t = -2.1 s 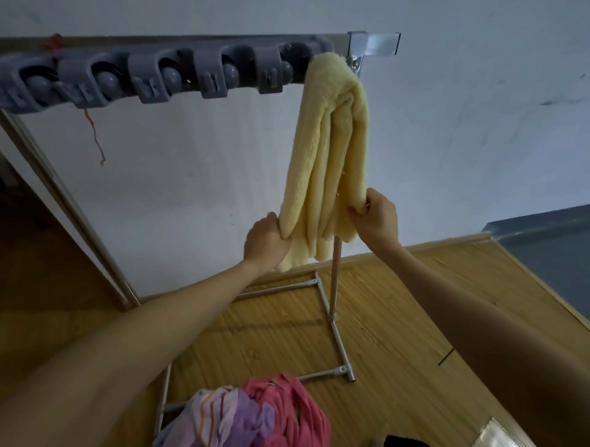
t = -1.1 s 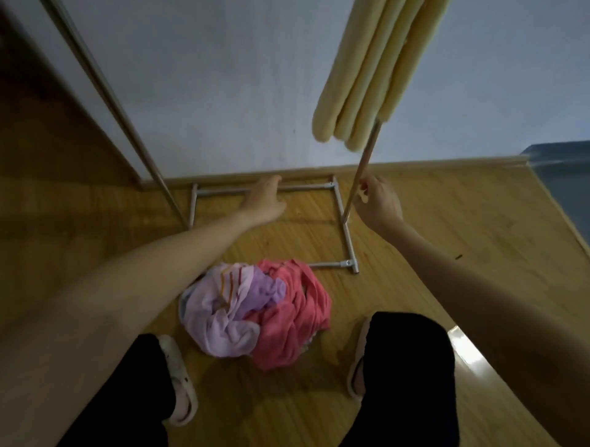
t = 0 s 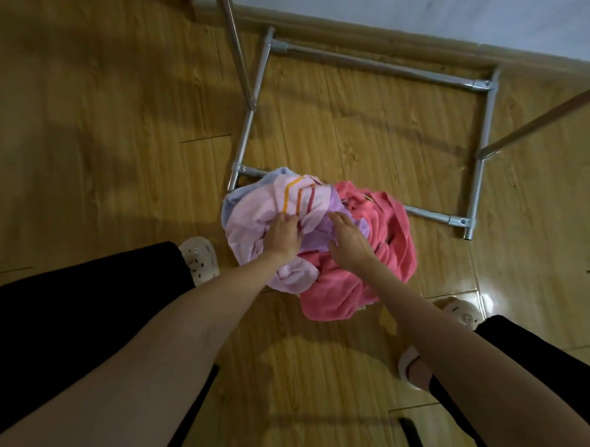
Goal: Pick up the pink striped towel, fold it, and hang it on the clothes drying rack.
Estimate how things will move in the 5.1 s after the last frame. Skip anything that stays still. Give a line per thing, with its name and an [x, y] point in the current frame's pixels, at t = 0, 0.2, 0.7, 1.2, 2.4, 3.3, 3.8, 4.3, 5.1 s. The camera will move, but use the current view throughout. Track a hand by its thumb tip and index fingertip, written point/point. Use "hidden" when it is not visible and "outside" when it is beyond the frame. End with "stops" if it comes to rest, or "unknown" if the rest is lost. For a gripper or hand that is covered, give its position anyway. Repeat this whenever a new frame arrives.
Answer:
pink striped towel: [263, 221] [262, 223] [282, 368] hidden hidden hidden hidden hidden hidden
left hand: [300, 229]/[295, 220] [306, 224]/[302, 228] [287, 248]/[291, 252] unknown
right hand: [337, 241]/[330, 214] [329, 238]/[312, 209] [335, 243]/[333, 241] unknown

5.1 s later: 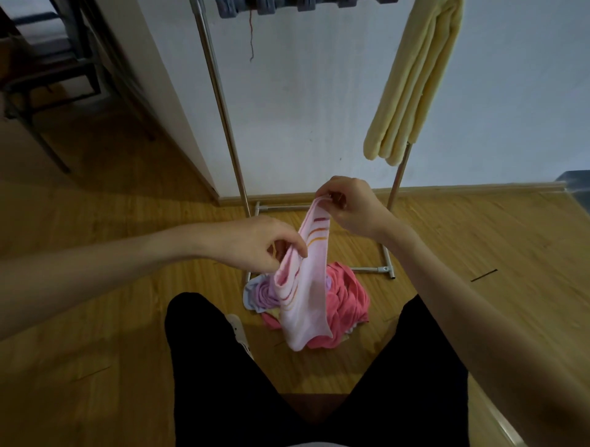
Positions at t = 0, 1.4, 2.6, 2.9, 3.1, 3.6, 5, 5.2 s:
pink striped towel: [304, 281] [319, 251] [339, 217] [306, 243] [300, 250] [316, 256] [363, 61] outside
left hand: [281, 260]/[309, 255] [332, 189]/[322, 190] [321, 247]/[318, 245] [323, 219]/[318, 223] [324, 225]/[320, 229] [325, 228]/[324, 233] [341, 50]/[354, 48] [348, 20]/outside
right hand: [325, 201]/[316, 199] [339, 187]/[334, 180] [401, 152]/[404, 147] [373, 237]/[384, 228] [345, 267]/[346, 242] [329, 241]/[335, 247] [399, 65]/[382, 56] [413, 8]/[397, 2]

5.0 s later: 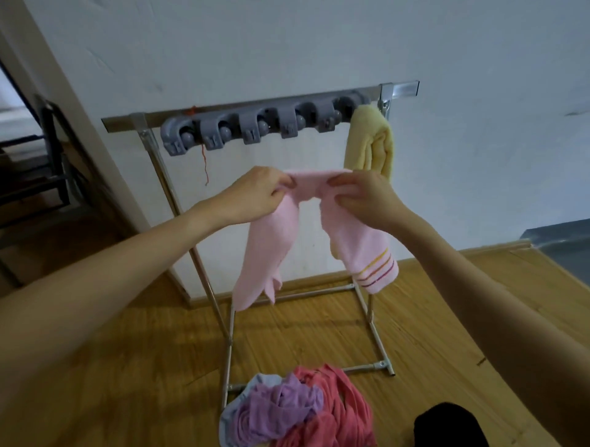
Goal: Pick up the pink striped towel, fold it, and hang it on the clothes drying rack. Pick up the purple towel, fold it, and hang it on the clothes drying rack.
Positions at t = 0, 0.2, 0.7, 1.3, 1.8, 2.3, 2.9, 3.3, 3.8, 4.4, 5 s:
pink striped towel: [311, 184] [313, 116] [318, 87] [308, 163] [310, 192] [286, 234] [310, 239] stops
purple towel: [275, 408] [275, 408] [275, 408] [275, 408] [275, 408] [275, 408] [275, 408] [279, 390] [267, 396] [269, 388] [258, 411]
left hand: [284, 185]/[298, 180] [288, 158]/[299, 126] [297, 129]/[314, 95] [309, 183]/[323, 154] [329, 220]/[310, 201] [304, 243]/[296, 241] [286, 320]/[287, 309] [278, 407]/[282, 404] [289, 419]/[289, 406] [266, 384]/[269, 388] [243, 364]/[247, 373]
right hand: [344, 193]/[326, 185] [347, 146]/[331, 139] [347, 142]/[348, 120] [342, 167]/[335, 146] [345, 192]/[351, 188] [336, 232]/[342, 238] [319, 302]/[320, 288] [317, 406]/[309, 388] [318, 406]/[315, 402] [306, 415]/[306, 408] [316, 398]/[313, 402]

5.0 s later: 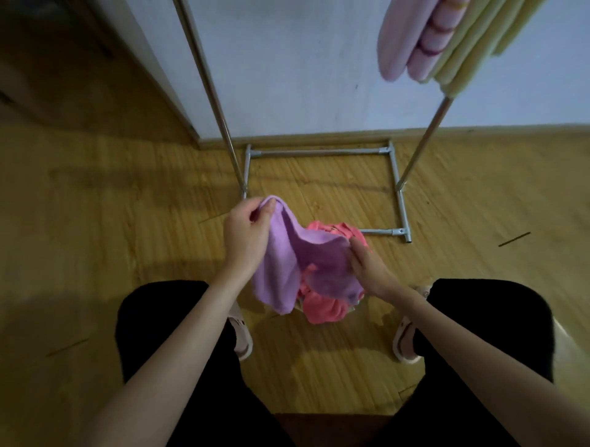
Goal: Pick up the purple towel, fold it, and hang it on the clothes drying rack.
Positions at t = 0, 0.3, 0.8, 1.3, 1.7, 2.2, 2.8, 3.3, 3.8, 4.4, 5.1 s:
purple towel: [295, 253] [371, 331] hidden hidden hidden hidden hidden hidden hidden hidden hidden
left hand: [271, 201]/[274, 213] [301, 194]/[300, 200] [382, 343]/[367, 263] [369, 220]/[375, 224] [386, 241]/[372, 216] [266, 234]/[260, 259] [203, 160]/[214, 149] [190, 127]/[192, 105] [198, 111]/[203, 93] [142, 64]/[140, 60] outside
right hand: [346, 250]/[342, 253] [377, 214]/[379, 232] [427, 127]/[398, 155] [423, 156]/[423, 150] [405, 187]/[394, 176] [406, 178]/[397, 133] [395, 192]/[386, 195] [313, 268]/[309, 266] [267, 230]/[309, 252] [390, 142]/[383, 138] outside

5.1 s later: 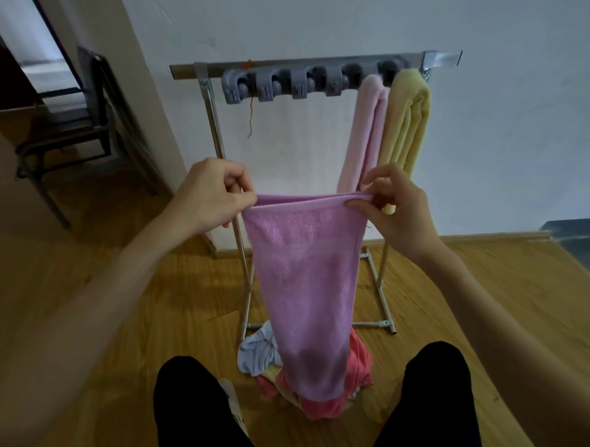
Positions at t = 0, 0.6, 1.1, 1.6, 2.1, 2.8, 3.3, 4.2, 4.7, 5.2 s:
purple towel: [307, 286] [315, 301] [320, 301] [327, 307] [321, 302] [322, 287] [314, 268] [289, 282] [283, 303] [312, 282]
left hand: [254, 192]/[255, 196] [289, 258]/[323, 251] [292, 270]/[329, 270] [306, 259]/[312, 265] [331, 226]/[324, 225] [336, 205]/[326, 201] [306, 290]/[305, 276] [304, 258]/[293, 263] [304, 266]/[296, 273] [293, 277]/[275, 282]
right hand: [352, 201]/[363, 187] [340, 217]/[344, 218] [335, 220]/[337, 220] [338, 227]/[341, 223] [341, 218]/[332, 213] [342, 207]/[335, 192] [330, 182]/[325, 167] [350, 299]/[354, 297] [318, 292]/[298, 277] [346, 265]/[340, 264]

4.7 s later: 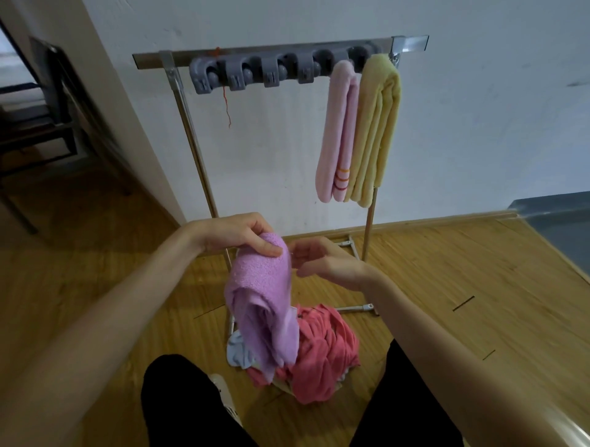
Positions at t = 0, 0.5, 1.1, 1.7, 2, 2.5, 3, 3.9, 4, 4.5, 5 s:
pink striped towel: [338, 132] [338, 132] [338, 132] [338, 132] [338, 132] [338, 132] [338, 132] [338, 132] [338, 132] [338, 132] [325, 93]
purple towel: [263, 290] [291, 269] [313, 224] [332, 78] [347, 39] [349, 56] [346, 69] [344, 76] [344, 77] [356, 97] [343, 112]
left hand: [282, 253]/[275, 260] [271, 264]/[255, 271] [279, 201]/[292, 212] [294, 81]/[317, 64] [307, 47]/[322, 31] [308, 94]/[328, 62] [327, 96]/[344, 69] [317, 134]/[308, 132] [325, 146]/[322, 141] [350, 128]/[329, 136] [310, 143]/[303, 146]
right hand: [298, 278]/[277, 265] [324, 250]/[319, 250] [353, 219]/[337, 218] [380, 73]/[354, 76] [376, 49]/[367, 45] [359, 76]/[362, 75] [367, 108]/[358, 104] [368, 112]/[356, 100] [361, 115]/[354, 104] [376, 137]/[376, 113] [345, 151]/[350, 149]

